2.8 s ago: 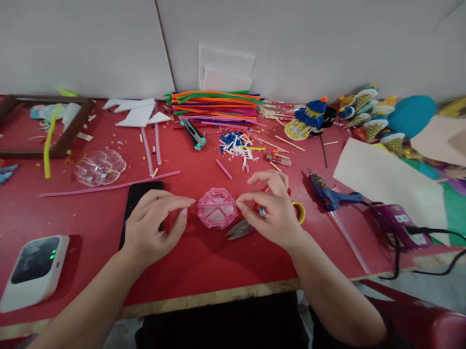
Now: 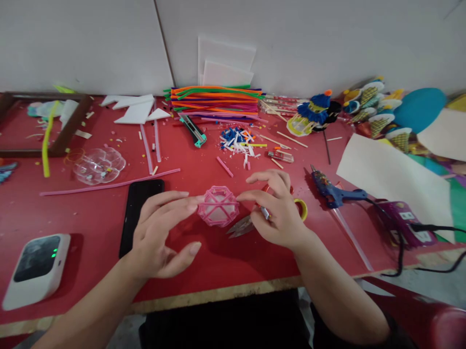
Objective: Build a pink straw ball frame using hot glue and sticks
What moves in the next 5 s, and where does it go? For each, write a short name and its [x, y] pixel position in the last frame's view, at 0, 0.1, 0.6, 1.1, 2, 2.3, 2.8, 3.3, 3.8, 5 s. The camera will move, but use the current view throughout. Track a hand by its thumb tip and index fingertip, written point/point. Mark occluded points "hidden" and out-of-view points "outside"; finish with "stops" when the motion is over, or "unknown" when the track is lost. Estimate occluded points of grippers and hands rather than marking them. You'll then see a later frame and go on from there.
left hand: [196, 234]/[200, 205] [189, 226]/[196, 204] [190, 224]/[195, 204] [194, 225]/[199, 203] [189, 198]/[191, 199] [197, 201]/[199, 208] [190, 198]/[189, 200] [186, 199]/[173, 195] [171, 188]/[167, 188] [199, 206]/[196, 218]
right hand: [256, 209]/[237, 203] [253, 211]/[233, 204] [244, 219]/[223, 208] [243, 220]/[223, 208] [233, 202]/[239, 213] [232, 202]/[239, 215] [243, 193]/[245, 202] [254, 183]/[254, 192] [251, 185]/[250, 193] [232, 203]/[239, 214]

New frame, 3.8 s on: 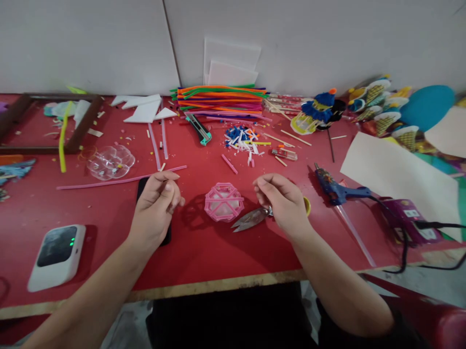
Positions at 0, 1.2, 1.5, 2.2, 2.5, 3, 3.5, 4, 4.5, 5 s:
pink straw ball frame: [224, 202] [223, 203] [222, 203] [223, 203] [205, 215] [205, 215] [205, 215] [205, 215] [214, 216] [218, 217]
scissors with red and yellow handles: [264, 212] [264, 212] [264, 212] [264, 212] [264, 212] [264, 212] [265, 213] [267, 184] [279, 186] [279, 186]
left hand: [179, 182]/[176, 182] [205, 200]/[202, 212] [205, 202]/[204, 212] [204, 202]/[204, 213] [200, 195]/[199, 209] [180, 186]/[188, 189] [170, 178]/[167, 194] [192, 205]/[192, 190] [199, 214]/[205, 190] [203, 196]/[209, 184]
right hand: [256, 180]/[254, 188] [237, 197]/[243, 208] [238, 197]/[243, 208] [237, 197]/[244, 209] [245, 191]/[244, 201] [251, 188]/[249, 188] [274, 217]/[255, 205] [271, 189]/[258, 185] [223, 201]/[224, 207] [230, 199]/[231, 197]

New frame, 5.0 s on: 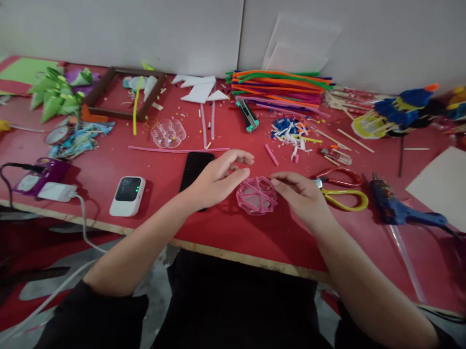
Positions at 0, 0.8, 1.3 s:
left hand: [246, 171]/[253, 162] [242, 156]/[244, 153] [254, 173]/[256, 178]
right hand: [268, 181]/[267, 180] [280, 175]/[274, 175] [273, 194]/[264, 193]

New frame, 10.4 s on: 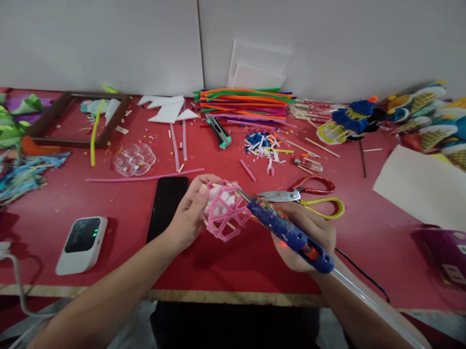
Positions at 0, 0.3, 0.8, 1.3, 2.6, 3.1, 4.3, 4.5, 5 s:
pink straw ball frame: [226, 210] [228, 212] [228, 211] [227, 213] [228, 212] [224, 208] [219, 188] stops
blue hot glue gun: [287, 231] [286, 230] [288, 230] [290, 231] [291, 228] [288, 229] [301, 242] [297, 239] [289, 240]
left hand: [210, 185]/[218, 186] [211, 187]/[221, 188] [210, 187]/[221, 189] [210, 188]/[223, 190] [208, 188]/[221, 190] [206, 186]/[217, 186] [227, 215]/[210, 168] [226, 216]/[208, 168] [228, 217]/[207, 171]
right hand: [273, 232]/[267, 218] [276, 232]/[268, 222] [281, 231]/[275, 224] [281, 232]/[278, 227] [282, 231]/[282, 227] [280, 232]/[277, 225] [284, 235]/[280, 233] [285, 235]/[281, 232] [282, 238]/[278, 230]

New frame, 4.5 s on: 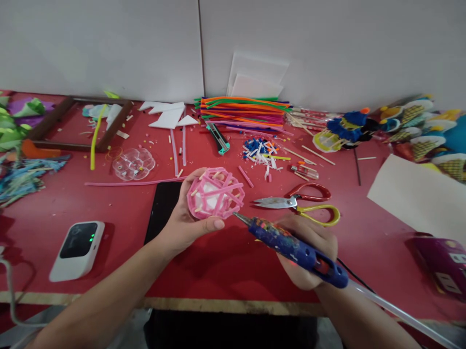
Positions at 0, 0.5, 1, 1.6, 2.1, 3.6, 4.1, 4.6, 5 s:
blue hot glue gun: [293, 247] [286, 248] [284, 248] [284, 249] [286, 248] [287, 248] [288, 248] [290, 247] [288, 252]

